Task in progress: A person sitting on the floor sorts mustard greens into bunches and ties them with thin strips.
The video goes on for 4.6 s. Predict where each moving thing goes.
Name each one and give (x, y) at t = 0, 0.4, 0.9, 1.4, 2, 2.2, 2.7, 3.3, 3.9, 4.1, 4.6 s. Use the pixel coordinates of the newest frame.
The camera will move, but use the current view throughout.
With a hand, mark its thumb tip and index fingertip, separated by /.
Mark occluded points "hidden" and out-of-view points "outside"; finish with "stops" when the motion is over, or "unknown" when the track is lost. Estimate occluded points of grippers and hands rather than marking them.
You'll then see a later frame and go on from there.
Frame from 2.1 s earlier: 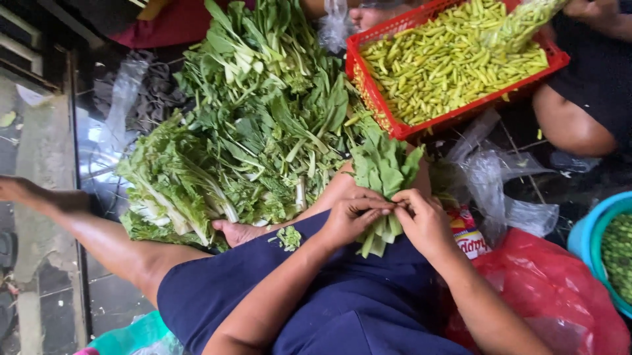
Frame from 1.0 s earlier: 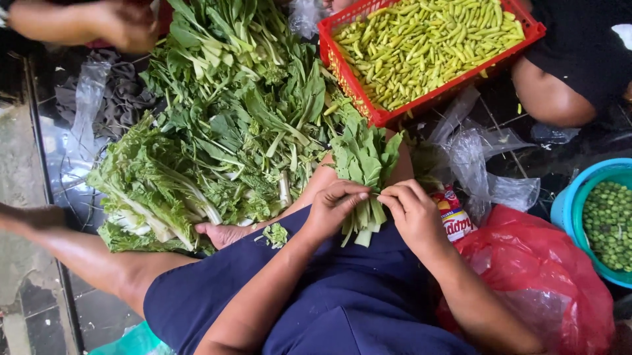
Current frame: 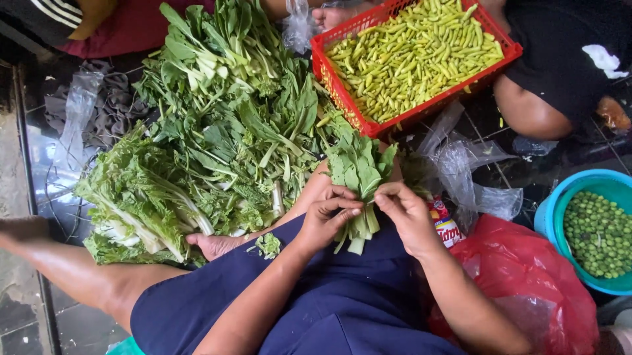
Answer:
bunch of mustard greens: (360, 183) (363, 183) (357, 184) (358, 183) (359, 186) (360, 185) (360, 183) (361, 185) (364, 182) (371, 169) (379, 54)
thin tying strip: (368, 201) (388, 192) (356, 198) (350, 194) (346, 196) (355, 199) (360, 200) (367, 201) hidden hidden hidden
left hand: (361, 212)/(362, 204) (345, 202)/(349, 202) (365, 209)/(361, 201) (363, 205)/(362, 208) (362, 206)/(363, 206) (363, 209)/(364, 206) (362, 207)/(363, 188) (364, 207)/(362, 206) (349, 207)/(345, 195) (353, 192)/(362, 192) (301, 222)/(302, 210)
right hand: (376, 198)/(374, 195) (404, 185)/(403, 189) (358, 201)/(358, 200) (361, 200)/(362, 194) (361, 208)/(361, 204) (367, 205)/(367, 203) (372, 203)/(372, 201) (372, 207)/(369, 205) (384, 198)/(395, 184) (365, 204)/(377, 177) (373, 71)/(417, 59)

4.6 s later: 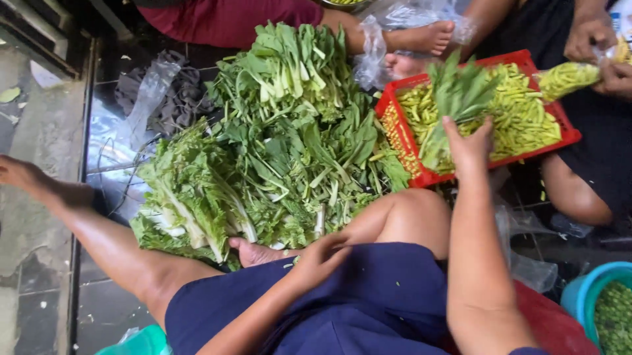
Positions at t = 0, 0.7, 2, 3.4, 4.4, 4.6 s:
bunch of mustard greens: (455, 106) (427, 112) stops
bunch of mustard greens: hidden hidden (357, 143) (419, 112) (301, 182) (306, 188)
left hand: (346, 252)/(346, 238) (315, 203)/(309, 193) (324, 202)/(309, 202) (346, 180)/(334, 170) (305, 192)/(325, 205) (318, 203)/(325, 209)
right hand: (445, 121)/(490, 119) (341, 179)/(346, 181) (347, 158)/(353, 160) (411, 129)/(420, 119) (320, 202)/(321, 192) (358, 163)/(356, 157)

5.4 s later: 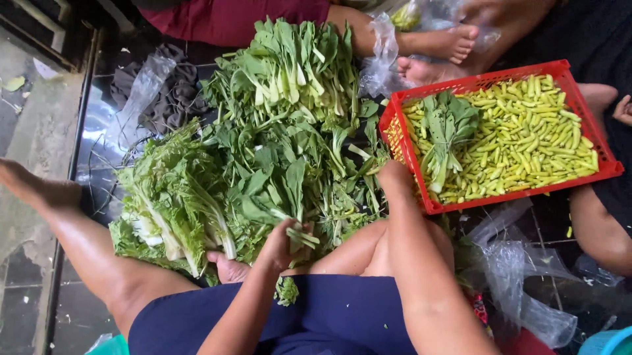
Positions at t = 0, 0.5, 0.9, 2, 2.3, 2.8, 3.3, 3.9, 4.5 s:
bunch of mustard greens: (279, 202) (288, 204) (295, 203) (294, 188) (304, 195) (303, 201) (305, 203) (299, 208) (288, 215)
left hand: (300, 216)/(297, 224) (295, 218)/(306, 224) (301, 215)/(315, 218) (307, 202)/(321, 200) (305, 208)/(322, 203) (317, 210)/(328, 216) (311, 203)/(317, 213) (297, 210)/(307, 216) (282, 211)/(288, 210)
right hand: (385, 178)/(385, 179) (387, 168)/(385, 172) (426, 148)/(431, 150) (391, 174)/(391, 172) (384, 171)/(399, 158) (318, 203)/(325, 207) (303, 207)/(319, 211) (306, 201)/(316, 212) (299, 220)/(309, 217)

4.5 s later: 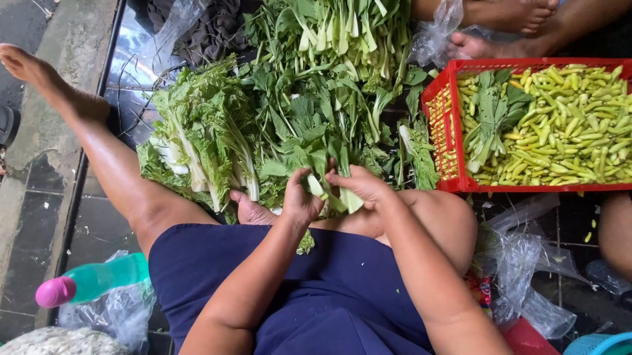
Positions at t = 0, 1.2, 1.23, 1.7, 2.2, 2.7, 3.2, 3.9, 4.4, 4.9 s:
bunch of mustard greens: (314, 170) (322, 170) (321, 170) (318, 165) (336, 163) (329, 168) (338, 183) (296, 169) (319, 174) (321, 172)
left hand: (310, 165)/(315, 165) (301, 156)/(315, 161) (301, 154)/(315, 160) (292, 153)/(306, 145) (320, 164)/(332, 170) (314, 184)/(328, 192) (312, 159)/(335, 183) (311, 169)/(320, 158) (338, 177)/(343, 172) (333, 159)/(346, 168)
right hand: (325, 176)/(332, 176) (320, 179)/(333, 185) (320, 182)/(332, 186) (328, 166)/(333, 166) (340, 160)/(340, 167) (328, 187)/(346, 169) (335, 199)/(354, 190) (336, 176)/(329, 155) (399, 124)/(409, 123) (393, 131)/(394, 134)

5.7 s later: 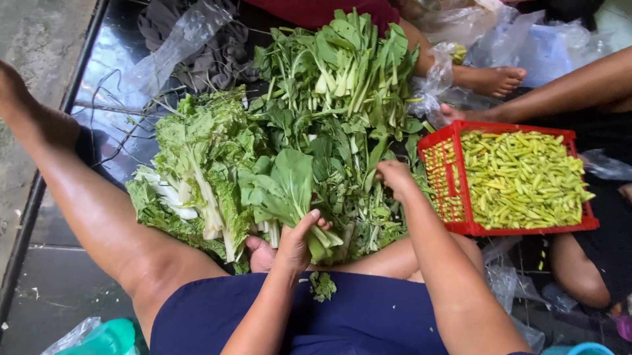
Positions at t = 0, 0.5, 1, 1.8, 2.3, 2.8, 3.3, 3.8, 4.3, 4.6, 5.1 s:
bunch of mustard greens: (290, 200) (337, 214) (265, 199) (287, 207) (281, 203) (281, 201) (270, 217) (377, 257) (413, 275) (421, 276) (419, 271)
thin tying strip: hidden hidden hidden hidden hidden hidden (391, 224) (435, 291) (421, 300) (422, 306) (422, 317)
left hand: (316, 213)/(314, 217) (354, 219)/(358, 222) (297, 218)/(294, 188) (316, 217)/(325, 214) (308, 211)/(313, 210) (307, 209)/(304, 211) (295, 218)/(256, 219) (391, 286)/(397, 260) (438, 311)/(417, 290) (435, 315)/(407, 273) (429, 308)/(409, 268)
right hand: (378, 166)/(378, 166) (363, 205)/(362, 205) (360, 167)/(359, 165) (380, 169)/(372, 167) (385, 142)/(385, 134) (356, 222)/(356, 202) (394, 221)/(394, 216) (438, 269)/(434, 265) (426, 308)/(423, 300) (439, 310)/(429, 293) (423, 321)/(426, 308)

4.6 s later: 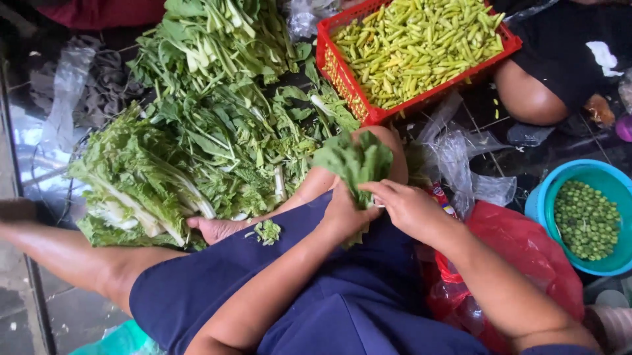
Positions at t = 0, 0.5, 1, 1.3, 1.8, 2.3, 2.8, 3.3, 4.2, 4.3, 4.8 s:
thin tying strip: (381, 203) (379, 212) (374, 203) (363, 193) (345, 177) (361, 185) (370, 191) (366, 191) (367, 196) (369, 194) hidden
left hand: (382, 204)/(355, 182) (377, 201)/(353, 177) (379, 207)/(352, 178) (382, 228)/(350, 181) (336, 173)/(336, 176) (362, 193)/(366, 192) (361, 192)/(362, 194) (363, 200)/(364, 193) (348, 203)/(346, 199) (348, 202)/(347, 200) (362, 204)/(357, 200)
right hand: (378, 198)/(362, 187) (391, 216)/(390, 203) (381, 210)/(380, 204) (362, 202)/(363, 201) (358, 197)/(362, 196) (362, 192)/(366, 189) (377, 192)/(383, 189) (366, 201)/(369, 187) (385, 186)/(391, 193) (385, 188)/(393, 197) (351, 199)/(357, 200)

